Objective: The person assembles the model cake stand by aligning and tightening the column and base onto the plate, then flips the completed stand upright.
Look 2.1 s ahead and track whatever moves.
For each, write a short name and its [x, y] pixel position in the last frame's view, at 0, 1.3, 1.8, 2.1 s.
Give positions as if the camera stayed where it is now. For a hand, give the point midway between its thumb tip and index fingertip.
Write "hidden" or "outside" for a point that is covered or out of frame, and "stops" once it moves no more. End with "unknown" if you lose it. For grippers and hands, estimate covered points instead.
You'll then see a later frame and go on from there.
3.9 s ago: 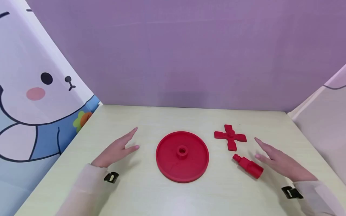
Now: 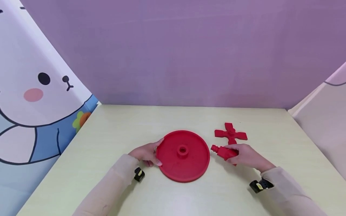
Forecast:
red cylindrical column: [225, 153] [197, 147] [194, 149] [194, 149]
right hand: [224, 155] [196, 149] [194, 151] [194, 152]

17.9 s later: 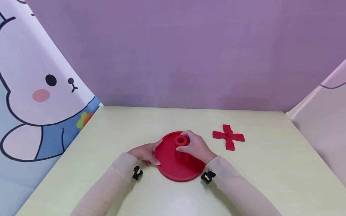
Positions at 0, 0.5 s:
left hand: [162, 153] [165, 145]
right hand: [179, 143] [221, 130]

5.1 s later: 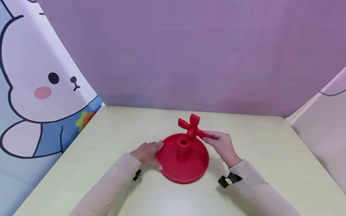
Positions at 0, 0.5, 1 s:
red cross-shaped base: [192, 129] [188, 132] [185, 133]

